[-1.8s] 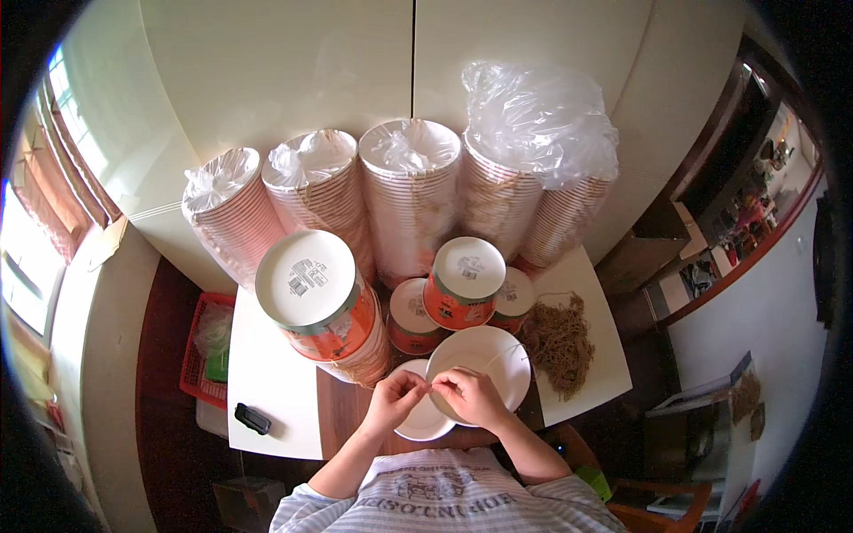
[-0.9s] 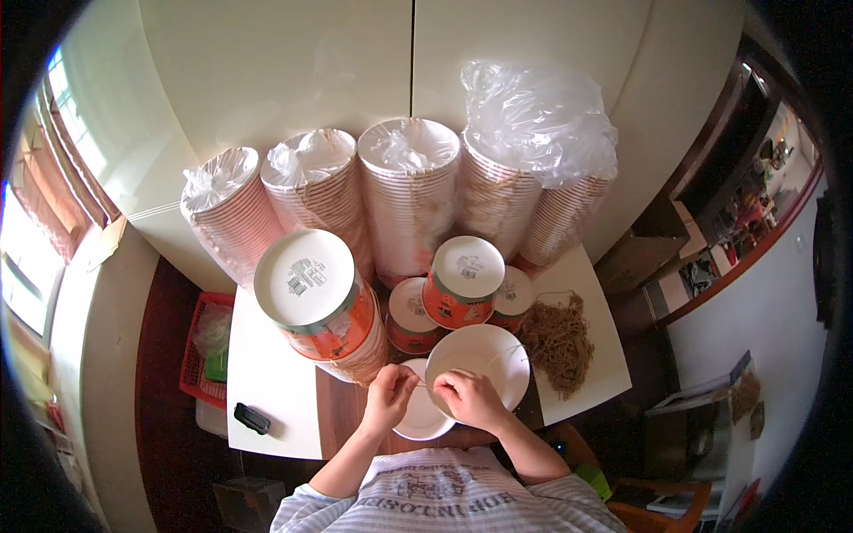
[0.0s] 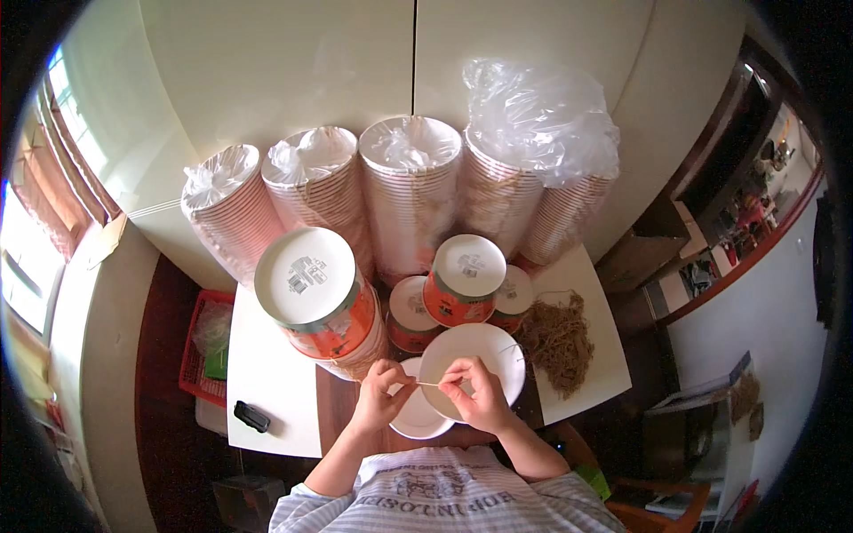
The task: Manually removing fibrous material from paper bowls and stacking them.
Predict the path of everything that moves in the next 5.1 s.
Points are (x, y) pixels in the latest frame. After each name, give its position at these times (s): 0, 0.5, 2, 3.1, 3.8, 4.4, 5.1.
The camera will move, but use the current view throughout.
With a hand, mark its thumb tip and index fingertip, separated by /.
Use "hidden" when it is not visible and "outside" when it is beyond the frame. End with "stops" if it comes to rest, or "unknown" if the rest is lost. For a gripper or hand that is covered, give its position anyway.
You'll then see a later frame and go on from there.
orange paper bucket with white interior: (473, 370) (466, 371) (469, 358) (380, 416) (315, 275) (317, 286) (312, 288)
strand of brown twine: (426, 384) (409, 409) (425, 406) hidden hidden hidden hidden
left hand: (413, 386)/(410, 381) (409, 393)/(409, 386) (424, 388)/(425, 390) (312, 383)/(323, 373) (272, 290)/(278, 294) (281, 311)/(284, 315) (339, 394)/(339, 398)
right hand: (442, 383)/(451, 370) (413, 449)/(410, 433) (434, 432)/(437, 434) (444, 343)/(439, 344) (369, 250)/(368, 255) (368, 263)/(364, 261) (458, 398)/(456, 392)

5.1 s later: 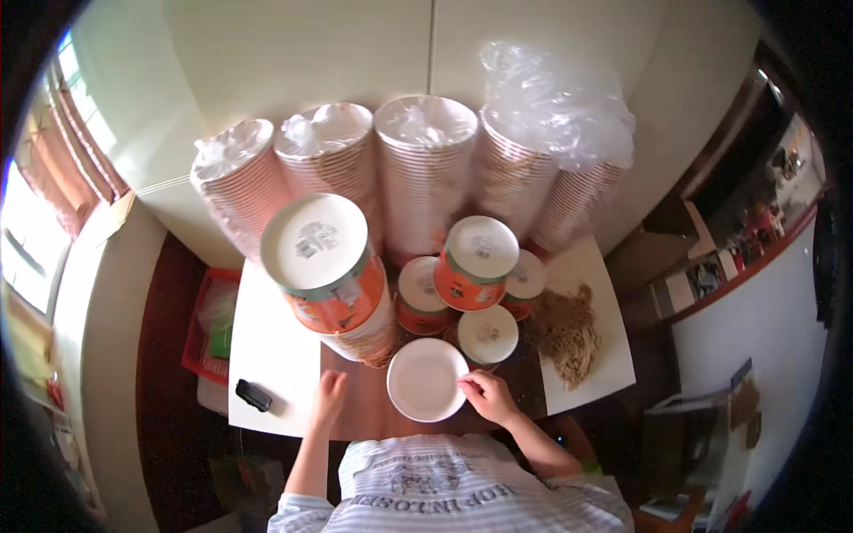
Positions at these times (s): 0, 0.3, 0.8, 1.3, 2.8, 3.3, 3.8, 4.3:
orange paper bucket with white interior: (428, 380) (424, 380) (427, 384) (429, 383) (443, 415) (441, 420) stops
strand of brown twine: hidden hidden (525, 364) (505, 378) (511, 354) stops
left hand: (342, 373)/(343, 378) (387, 384)/(376, 368) (395, 410)/(386, 396) (400, 399)/(388, 390) (395, 411)/(398, 411) (396, 404)/(396, 406) (393, 400)/(390, 401) (393, 405)/(391, 401)
right hand: (463, 382)/(462, 376) (512, 382)/(513, 375) (505, 386)/(499, 383) (465, 406)/(464, 400) (454, 360)/(451, 363) (450, 367)/(448, 369) stops

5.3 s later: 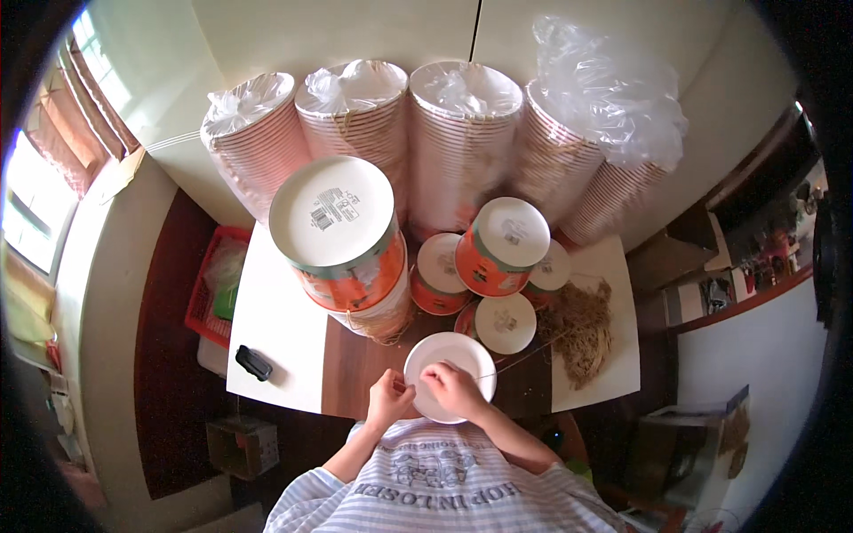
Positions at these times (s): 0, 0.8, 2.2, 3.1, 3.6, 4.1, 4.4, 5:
strand of brown twine: (490, 373) (478, 383) (462, 381) (423, 382) (421, 379) (414, 378) (409, 389) (410, 382)
left hand: (412, 385)/(402, 381) (413, 389)/(404, 381) (396, 393)/(400, 385) (421, 389)/(420, 381) (418, 387)/(418, 381) (406, 376)/(410, 377) (405, 383)/(405, 379) (407, 381)/(402, 378)
right hand: (430, 376)/(431, 373) (419, 381)/(420, 379) (422, 387)/(424, 382) (435, 382)/(429, 383) (435, 379)/(426, 376) (425, 384)/(426, 381) (411, 405)/(414, 402) (412, 388)/(414, 382)

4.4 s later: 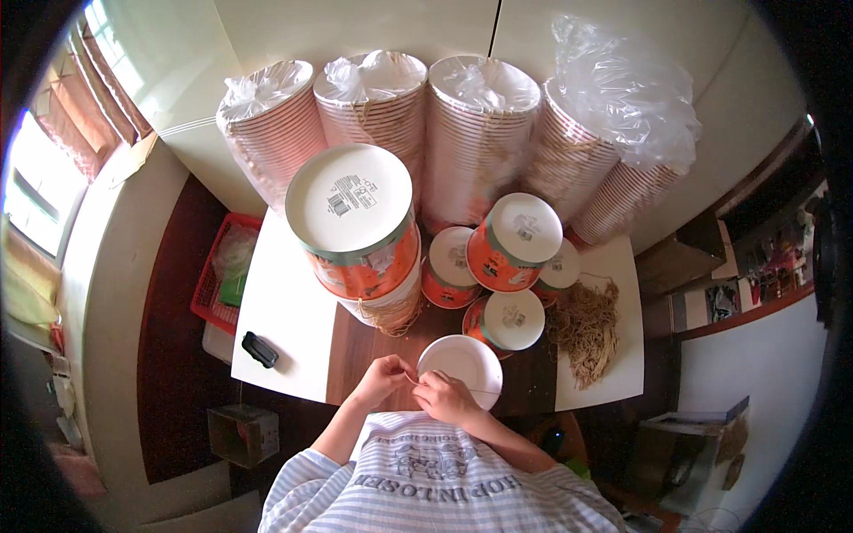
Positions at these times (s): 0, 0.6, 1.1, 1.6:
right hand: (416, 397)/(419, 394) (418, 380)/(420, 375) stops

